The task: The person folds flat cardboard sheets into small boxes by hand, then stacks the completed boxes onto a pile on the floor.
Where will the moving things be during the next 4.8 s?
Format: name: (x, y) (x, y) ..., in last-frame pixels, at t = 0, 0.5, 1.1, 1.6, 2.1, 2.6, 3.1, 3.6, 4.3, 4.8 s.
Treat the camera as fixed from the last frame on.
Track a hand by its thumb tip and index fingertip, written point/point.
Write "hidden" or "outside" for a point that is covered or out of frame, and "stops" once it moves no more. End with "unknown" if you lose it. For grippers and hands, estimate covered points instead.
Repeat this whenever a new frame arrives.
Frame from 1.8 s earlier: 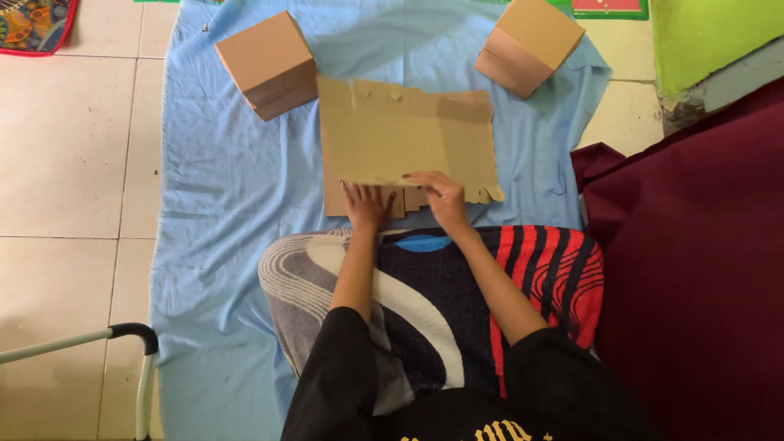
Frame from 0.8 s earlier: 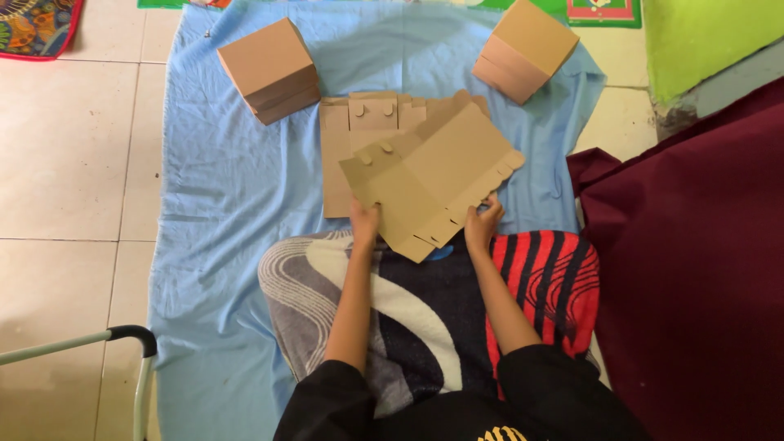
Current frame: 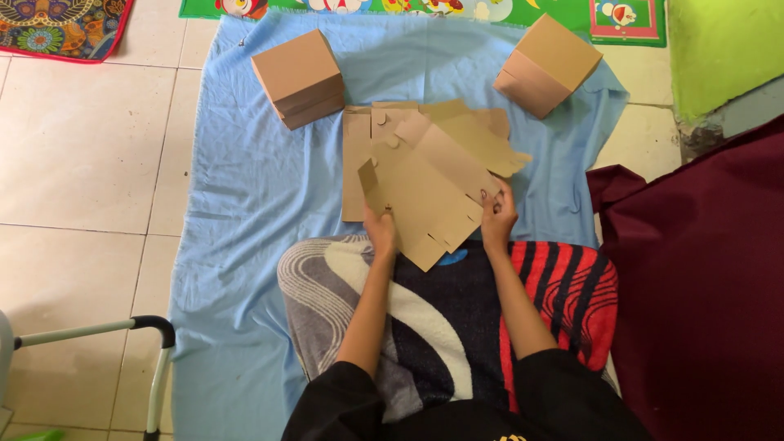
brown cardboard box blank: (437, 181) (428, 153) (426, 161) (417, 162) (418, 163) (413, 161) stops
left hand: (388, 213)/(366, 193) (386, 212)/(359, 209) (403, 216)/(377, 207) (401, 219)/(354, 212) (457, 257)/(455, 234) (441, 235)/(448, 237) (435, 225)/(440, 224) (433, 224)/(437, 215) (434, 227)/(436, 226) (437, 227)/(446, 218)
right hand: (486, 194)/(496, 180) (482, 174)/(481, 163) (464, 226)/(482, 219) (470, 221)/(474, 220) (467, 223)/(471, 221) (466, 220)/(471, 220) (463, 221)/(466, 218) (462, 219)/(463, 221) (455, 220)/(454, 217) (455, 218)/(454, 216)

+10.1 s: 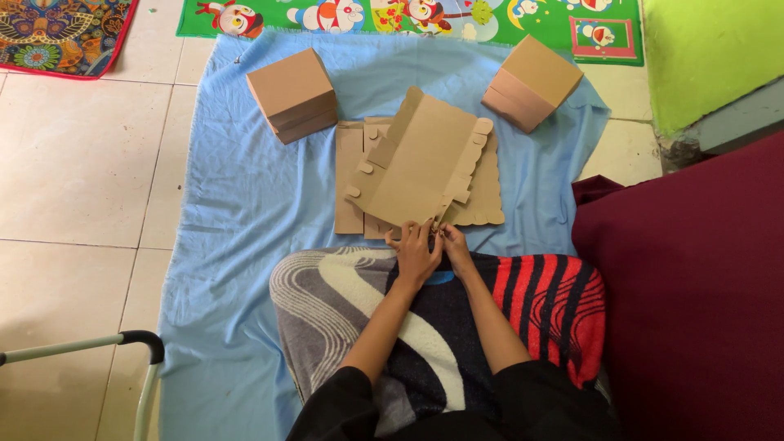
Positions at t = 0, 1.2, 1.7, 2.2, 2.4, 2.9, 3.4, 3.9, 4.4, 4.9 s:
brown cardboard box blank: (421, 160) (423, 163) (423, 163) (421, 163) (425, 164) (433, 169) (439, 170) stops
left hand: (440, 232)/(432, 221) (441, 234)/(438, 225) (439, 231)/(435, 226) (439, 235)/(434, 231) (429, 231)/(428, 229) (371, 224)/(368, 221) (381, 219)/(378, 222) (389, 225)/(391, 226) (393, 227)/(396, 228) (397, 225)/(393, 223)
right hand: (434, 229)/(436, 231) (439, 229)/(439, 230) (436, 229)/(436, 229) (435, 221)/(439, 228) (441, 221)/(446, 224) (476, 214)/(483, 215) (477, 218)/(487, 216) (475, 212)/(476, 206) (403, 225)/(405, 226) (415, 209)/(421, 218)

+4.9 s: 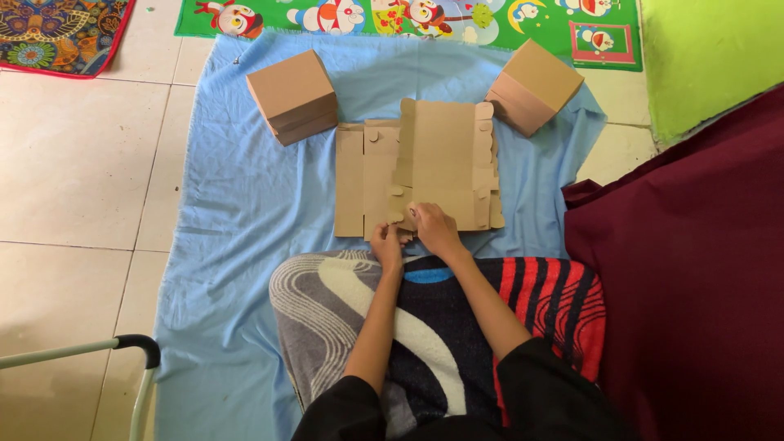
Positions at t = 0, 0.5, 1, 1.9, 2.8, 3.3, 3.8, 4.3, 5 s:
brown cardboard box blank: (442, 168) (442, 168) (442, 167) (444, 168) (444, 168) (445, 173) (452, 175) (451, 181) (445, 180)
left hand: (394, 226)/(389, 223) (395, 220)/(400, 222) (397, 218)/(402, 223) (401, 221)/(399, 218) (411, 224)/(410, 223) (411, 230)/(404, 218) (414, 233)/(415, 212) (410, 227)/(410, 208) (504, 188)/(493, 164)
right hand: (412, 210)/(418, 219) (415, 215)/(416, 223) (416, 214)/(415, 220) (410, 215)/(417, 211) (411, 213)/(413, 212) (462, 203)/(476, 192) (473, 201)/(487, 193) (480, 206)/(491, 188) (471, 211)/(471, 201)

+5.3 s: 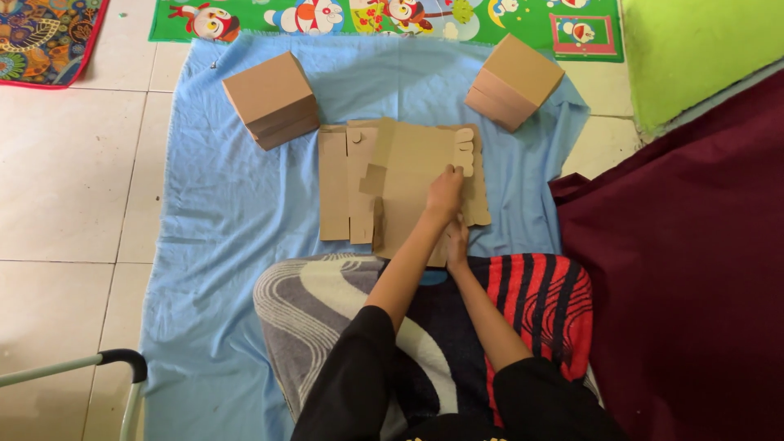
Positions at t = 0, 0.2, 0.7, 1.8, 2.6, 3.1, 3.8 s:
left hand: (453, 189)/(457, 174) (450, 200)/(451, 179) (437, 229)/(443, 220) (436, 233)/(439, 230) stops
right hand: (451, 214)/(447, 207) (463, 219)/(466, 220) (455, 216)/(460, 220) (447, 223)/(449, 226) (448, 225)/(446, 233) (449, 225)/(447, 228) (452, 229)/(454, 228)

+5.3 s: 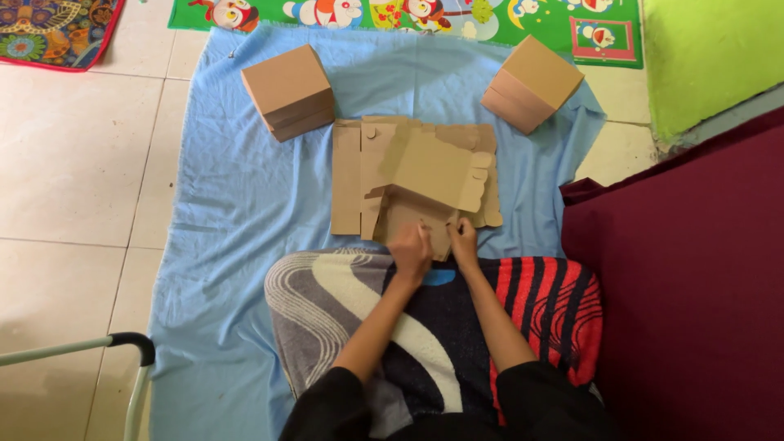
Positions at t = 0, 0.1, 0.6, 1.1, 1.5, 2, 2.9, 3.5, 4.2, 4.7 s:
brown cardboard box blank: (426, 191) (436, 193) (440, 195) (433, 201) (435, 199) (437, 195) (445, 194) (446, 194) (441, 199) (442, 199)
left hand: (421, 226)/(424, 236) (410, 215)/(410, 217) (400, 219)/(379, 210) (395, 220)/(395, 220) (401, 223)/(399, 225) (405, 222)/(400, 223) (400, 222)/(400, 216) (399, 220)/(400, 214) (398, 219)/(397, 221) (398, 213)/(400, 214)
right hand: (451, 225)/(457, 230) (461, 224)/(465, 229) (472, 221)/(478, 227) (471, 216)/(478, 210) (387, 207)/(386, 177) (386, 208)/(381, 198) (409, 190)/(405, 188) (420, 189)/(420, 186) (413, 214)/(415, 212) (418, 212)/(419, 208)

